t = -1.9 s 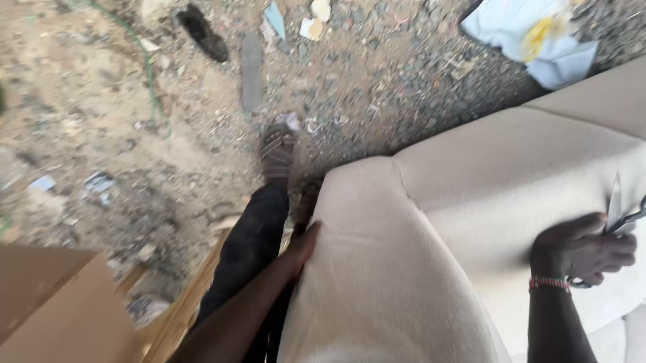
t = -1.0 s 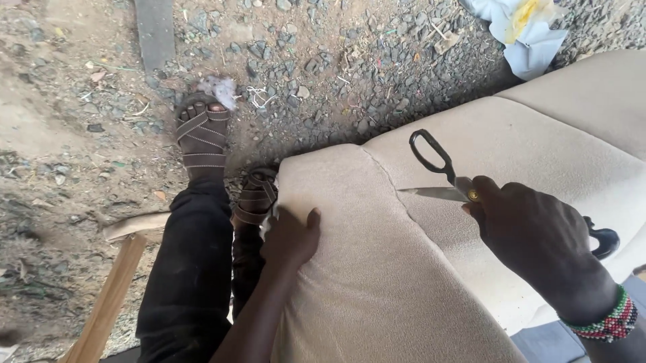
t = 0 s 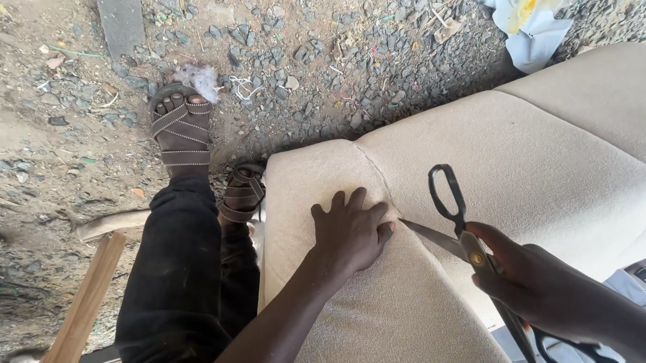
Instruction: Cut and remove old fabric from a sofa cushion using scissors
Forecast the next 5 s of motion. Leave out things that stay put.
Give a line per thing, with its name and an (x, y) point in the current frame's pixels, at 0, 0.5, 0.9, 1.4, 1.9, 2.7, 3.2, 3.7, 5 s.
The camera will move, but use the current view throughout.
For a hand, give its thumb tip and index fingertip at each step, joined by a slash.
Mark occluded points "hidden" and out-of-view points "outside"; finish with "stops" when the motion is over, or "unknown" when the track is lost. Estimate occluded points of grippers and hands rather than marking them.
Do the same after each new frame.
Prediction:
large black-handled scissors: (476, 257) (461, 253) (461, 253) (456, 248) (456, 241) (519, 210) (463, 248) (469, 268) (464, 262)
left hand: (392, 224)/(383, 209) (392, 225)/(381, 206) (392, 223)/(383, 201) (390, 224)/(393, 210) (391, 225)/(389, 207) (389, 225)/(389, 205) (390, 225)/(389, 207) (389, 229)/(398, 216) (393, 217)/(403, 211)
right hand: (474, 276)/(458, 244) (453, 265)/(450, 241) (451, 252)/(441, 247) (443, 251)/(434, 227) (450, 253)/(434, 213) (521, 243)/(511, 247) (465, 258)/(451, 207) (476, 282)/(451, 226) (465, 262)/(459, 227)

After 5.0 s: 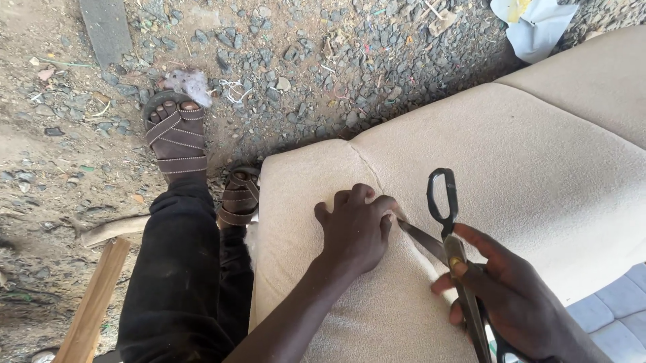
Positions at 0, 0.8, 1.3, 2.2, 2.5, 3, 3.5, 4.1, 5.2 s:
large black-handled scissors: (458, 264) (421, 277) (367, 161) (409, 166) (360, 172) (447, 119) (386, 143) (456, 127) (524, 225)
left hand: (386, 219)/(396, 212) (402, 235)/(423, 230) (380, 217)/(376, 223) (382, 224)/(392, 215) (374, 223)/(380, 218) (379, 228)/(396, 208) (382, 224)/(390, 217) (385, 211)/(383, 199) (417, 265)/(407, 250)
right hand: (458, 265)/(453, 228) (400, 275)/(422, 251) (339, 170)/(358, 185) (392, 117)/(380, 149) (331, 149)/(346, 163) (460, 26)/(422, 85) (362, 84)/(358, 122) (419, 94)/(400, 56) (508, 217)/(532, 242)

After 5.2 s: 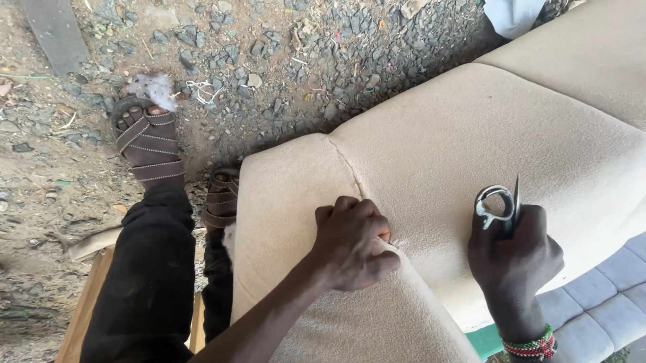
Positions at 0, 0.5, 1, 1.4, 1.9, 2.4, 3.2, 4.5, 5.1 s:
large black-handled scissors: (504, 214) (492, 212) (495, 208) (574, 293) (481, 207) (564, 203) (488, 234) (498, 231) (504, 229)
left hand: (393, 262)/(386, 246) (402, 252)/(393, 238) (399, 275)/(395, 253) (404, 272)/(388, 271) (408, 276)/(394, 271) (406, 273)/(398, 262) (387, 251)/(387, 253) (338, 148)/(336, 160) (364, 163)/(356, 160)
right hand: (486, 207)/(513, 231) (480, 216)/(506, 226) (481, 213)/(508, 225) (625, 257)/(552, 246) (460, 224)/(432, 233) outside (481, 228)/(498, 239) (484, 223)/(489, 240) (488, 234)/(484, 229)

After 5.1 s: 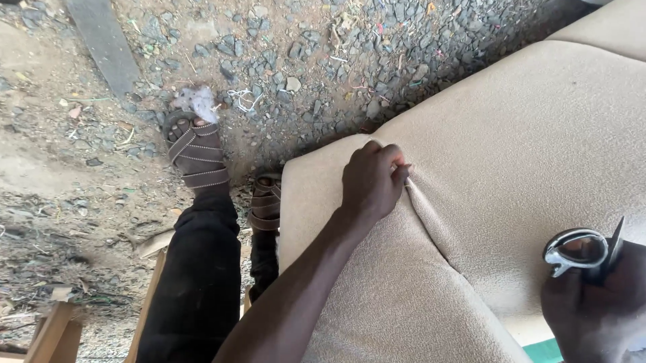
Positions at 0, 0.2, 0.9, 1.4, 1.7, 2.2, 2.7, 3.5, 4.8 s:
large black-handled scissors: (591, 256) (597, 259) (475, 194) (458, 157) (492, 118) (448, 157) (476, 138) (445, 143) (410, 64)
left hand: (412, 173)/(403, 171) (408, 172)/(408, 168) (384, 226)/(373, 206) (378, 226)/(366, 206) (378, 222)/(366, 205) (391, 217)/(376, 198) (388, 217)/(373, 199) (383, 212)/(370, 195) (386, 206)/(370, 189)
right hand: (569, 261)/(563, 254) (569, 254)/(581, 266) (418, 203)/(438, 185) (407, 157)/(422, 137) (435, 137)/(464, 104) (410, 160)/(416, 154) (429, 151)/(446, 121) (402, 166)/(409, 144) (400, 21)/(389, 57)

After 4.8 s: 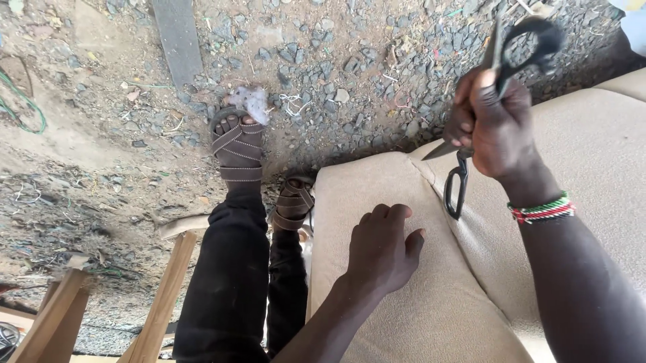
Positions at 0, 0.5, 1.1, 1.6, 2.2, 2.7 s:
large black-handled scissors: (479, 116) (435, 141) (481, 91) (430, 137) (459, 123) (473, 161)
right hand: (479, 77)/(459, 105) (408, 94)/(408, 121) (476, 23)/(477, 58) (401, 92)/(408, 118) (412, 111)/(418, 118) (421, 175)/(431, 160)

